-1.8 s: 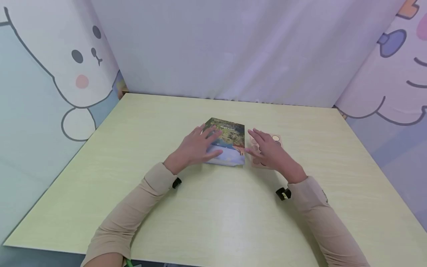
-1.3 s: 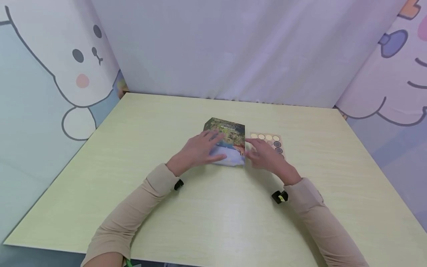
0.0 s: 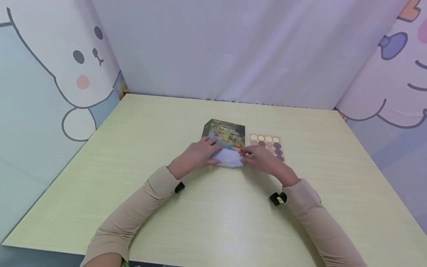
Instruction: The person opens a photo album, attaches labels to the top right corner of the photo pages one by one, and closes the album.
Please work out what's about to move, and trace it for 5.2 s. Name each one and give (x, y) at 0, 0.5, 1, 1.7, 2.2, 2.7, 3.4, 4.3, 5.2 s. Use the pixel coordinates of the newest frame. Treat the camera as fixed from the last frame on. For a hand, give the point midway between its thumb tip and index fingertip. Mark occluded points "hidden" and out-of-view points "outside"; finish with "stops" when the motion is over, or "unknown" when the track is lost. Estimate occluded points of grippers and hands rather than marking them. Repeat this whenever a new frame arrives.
photo album with illustrated cover: (223, 144) (224, 144) (224, 142) (221, 140) (218, 140) (211, 137) (200, 138) (199, 141) (195, 142)
left hand: (222, 156) (224, 155) (227, 153) (226, 141) (207, 124) (180, 122) (158, 129) (188, 139) (196, 147)
right hand: (240, 156) (247, 150) (246, 143) (237, 161) (235, 159) (231, 157) (226, 158) (224, 161) (224, 161)

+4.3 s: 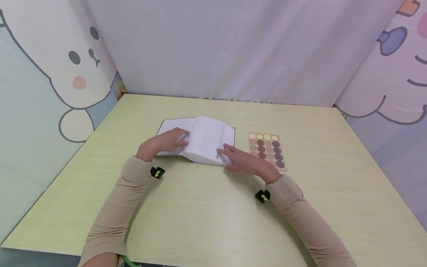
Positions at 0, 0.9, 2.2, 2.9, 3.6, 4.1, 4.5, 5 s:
photo album with illustrated cover: (196, 140) (192, 142) (203, 146) (212, 151) stops
left hand: (186, 139) (193, 147) (211, 153) (222, 159) (221, 165) stops
right hand: (222, 160) (221, 160) (231, 149) (236, 155) (237, 156) unknown

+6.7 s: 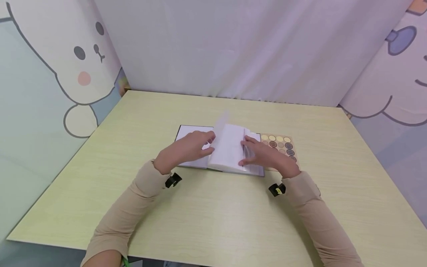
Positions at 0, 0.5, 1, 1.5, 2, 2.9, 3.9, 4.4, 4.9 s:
left hand: (212, 148) (198, 142) (186, 139) (180, 145) (177, 151) (169, 154) (210, 146) (224, 153) (227, 161)

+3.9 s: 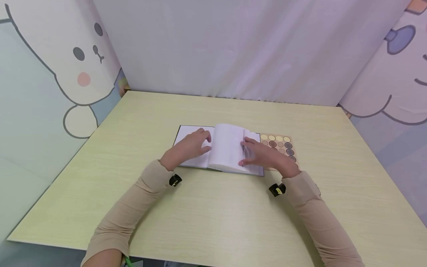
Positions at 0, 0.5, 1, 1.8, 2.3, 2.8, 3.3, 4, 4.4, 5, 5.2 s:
left hand: (209, 146) (223, 153) (226, 161) (228, 163) (229, 162) (227, 158) (224, 155) (221, 151) (216, 146) (209, 142) (206, 140)

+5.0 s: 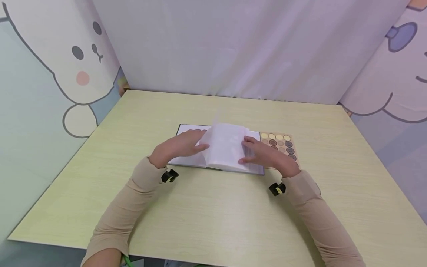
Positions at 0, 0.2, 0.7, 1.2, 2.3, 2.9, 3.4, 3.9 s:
left hand: (209, 141) (206, 139) (196, 139) (189, 135) (178, 148) (174, 154) (173, 155) (191, 145)

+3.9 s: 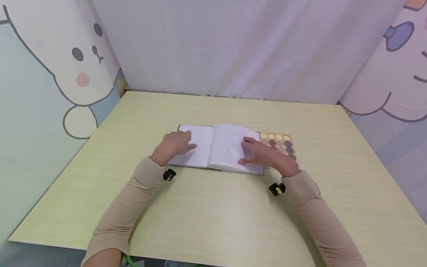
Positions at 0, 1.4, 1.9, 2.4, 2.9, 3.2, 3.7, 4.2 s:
left hand: (190, 145) (223, 157) (224, 158) (225, 159) (225, 160) (226, 161) (224, 158) (222, 157)

